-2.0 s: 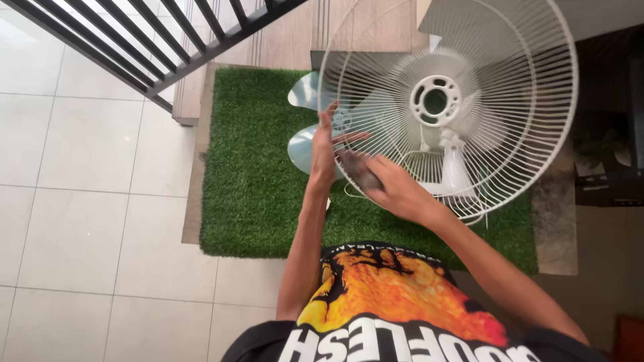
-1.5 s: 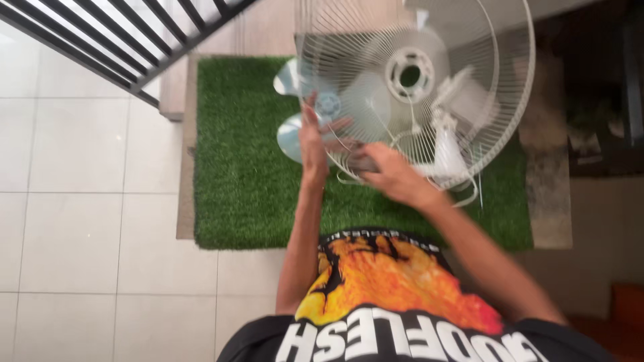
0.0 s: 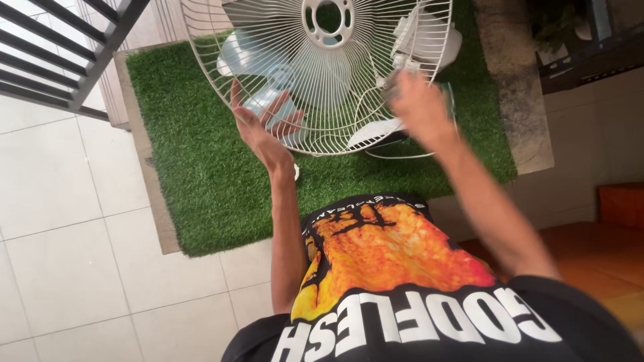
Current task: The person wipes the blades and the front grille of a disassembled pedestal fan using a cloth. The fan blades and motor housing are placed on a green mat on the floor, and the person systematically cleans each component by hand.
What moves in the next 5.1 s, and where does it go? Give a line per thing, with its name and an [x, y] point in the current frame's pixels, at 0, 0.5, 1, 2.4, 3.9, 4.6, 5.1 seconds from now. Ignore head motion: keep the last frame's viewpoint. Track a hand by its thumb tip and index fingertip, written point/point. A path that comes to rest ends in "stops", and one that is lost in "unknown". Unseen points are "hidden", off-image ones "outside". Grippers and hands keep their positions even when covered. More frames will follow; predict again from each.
white wire fan grille: [328, 18] [317, 23] [321, 33] [314, 17] [314, 19] [319, 26] [359, 38]
gray-brown cloth: [393, 93] [407, 58] [406, 67] [350, 119] [367, 101] [354, 97] [329, 92]
left hand: [234, 110]/[232, 82] [214, 116]/[217, 84] [215, 112]/[218, 82] [250, 137]/[258, 108] [240, 129]/[252, 102] [232, 122]/[251, 98] [257, 108]/[281, 89]
right hand: [394, 99]/[396, 88] [415, 63]/[411, 46] [418, 50]/[409, 44] [340, 142]/[334, 134] [385, 123]/[374, 116] [360, 123]/[368, 91] [334, 103]/[336, 101]

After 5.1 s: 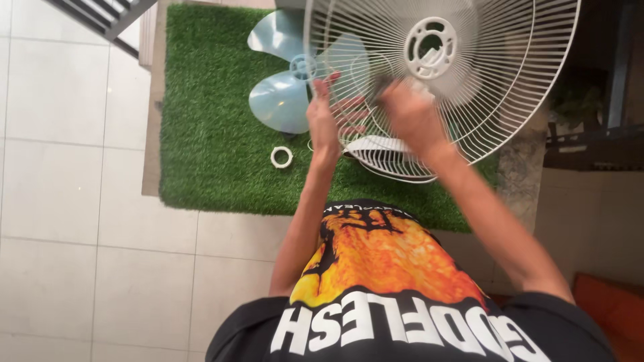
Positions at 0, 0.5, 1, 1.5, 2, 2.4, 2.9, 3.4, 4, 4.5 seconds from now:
white wire fan grille: [431, 48] [433, 51] [446, 80] [438, 78] [430, 72] [420, 68] [408, 59] [399, 42] [403, 41] [428, 69]
gray-brown cloth: [383, 90] [404, 55] [444, 24] outside [453, 35] [382, 117] [384, 115] [407, 98] [389, 143] [386, 143]
left hand: [314, 84]/[337, 75] [321, 89]/[343, 82] [325, 102]/[348, 95] [318, 103]/[341, 96] [311, 104]/[334, 95] [309, 103]/[331, 94] [301, 100]/[319, 90] [299, 98]/[315, 85] [305, 94]/[317, 81] [322, 94]/[339, 84]
right hand: [384, 102]/[386, 101] [405, 52]/[406, 46] unknown

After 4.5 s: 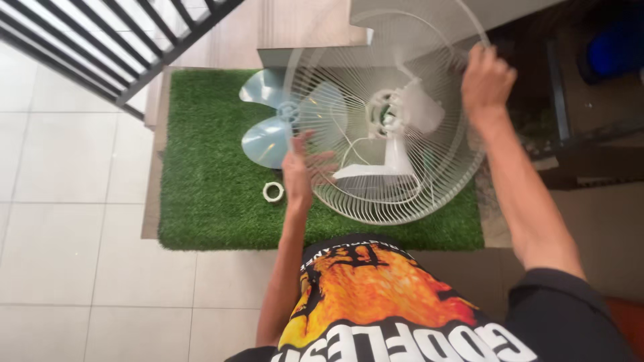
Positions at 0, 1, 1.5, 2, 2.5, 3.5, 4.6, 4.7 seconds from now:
white wire fan grille: [386, 113] [365, 90] [399, 38] [396, 5] [342, 65] [342, 83] [347, 63] [349, 68]
gray-brown cloth: [361, 179] [355, 179] [354, 11] [418, 6] [424, 143] [338, 130] [382, 46] [373, 58]
left hand: [294, 140]/[312, 131] [287, 128]/[297, 119] [342, 86]/[327, 74] [296, 91]/[291, 92] [273, 76]/[289, 50] [257, 103]/[294, 77] [283, 83]/[328, 70] [284, 80]/[329, 69]
right hand: [468, 61]/[474, 51] [362, 174]/[362, 174] outside outside [423, 121]/[426, 111] [333, 143]/[326, 120] [388, 38]/[393, 22] [373, 49]/[382, 32]

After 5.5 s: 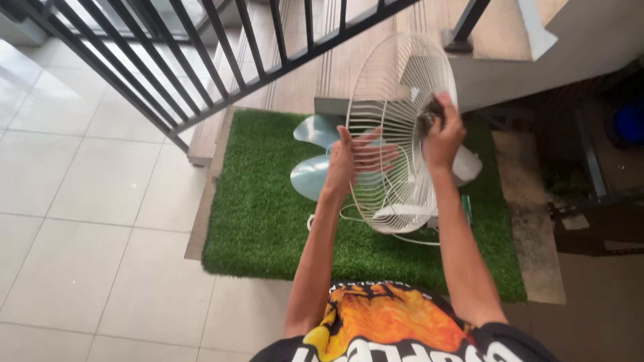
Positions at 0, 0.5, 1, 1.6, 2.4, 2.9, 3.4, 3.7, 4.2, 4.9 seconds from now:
white wire fan grille: [404, 131] [406, 162] [411, 161] [402, 152] [398, 156] [395, 165] [403, 92] [422, 88] [411, 106] [406, 114]
gray-brown cloth: [431, 114] [347, 112] [373, 145] [405, 160] [388, 149] [393, 84] [374, 40] [408, 59] [391, 63] [343, 86]
left hand: [339, 126]/[378, 128] [354, 128]/[366, 123] [329, 128]/[353, 129] [320, 129]/[345, 131] [313, 127]/[338, 129] [340, 124]/[355, 140] [368, 68]/[371, 73] [336, 95]/[354, 111] [331, 120]/[348, 111] [314, 128]/[330, 119]
right hand: [437, 110]/[439, 88] [372, 102]/[355, 93] [396, 145]/[386, 133] [406, 171]/[395, 160] [401, 143]/[390, 131] [397, 74]/[405, 56] [376, 28]/[394, 8] [427, 66]/[433, 30] [413, 67]/[417, 40] [371, 97]/[355, 91]

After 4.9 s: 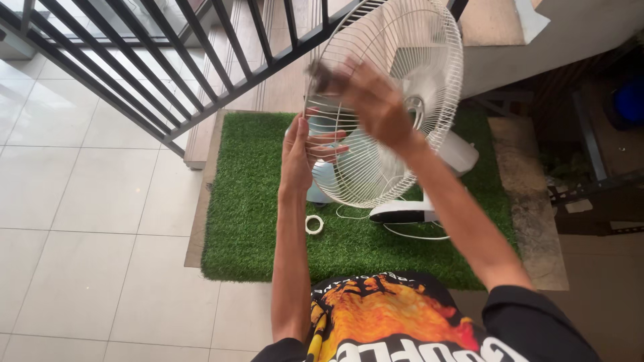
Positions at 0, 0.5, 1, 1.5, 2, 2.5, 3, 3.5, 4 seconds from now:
white wire fan grille: [392, 104] [382, 104] [380, 111] [382, 110] [381, 107] [370, 99] [369, 100] [363, 97] [354, 89]
gray-brown cloth: [326, 79] [410, 46] [445, 30] [459, 37] [453, 50] [418, 96] [382, 122] [356, 134] [382, 138]
left hand: [300, 123]/[317, 113] [286, 118]/[305, 106] [271, 135]/[289, 125] [267, 135]/[284, 124] [270, 132]/[285, 120] [263, 118]/[277, 107] [271, 119]/[285, 109] stops
right hand: [355, 89]/[339, 83] [417, 53]/[421, 33] outside/[465, 8] [484, 1]/outside [473, 37]/[476, 39] [447, 68]/[458, 60] [398, 114]/[401, 111] [373, 132]/[375, 132] [380, 144]/[382, 145]

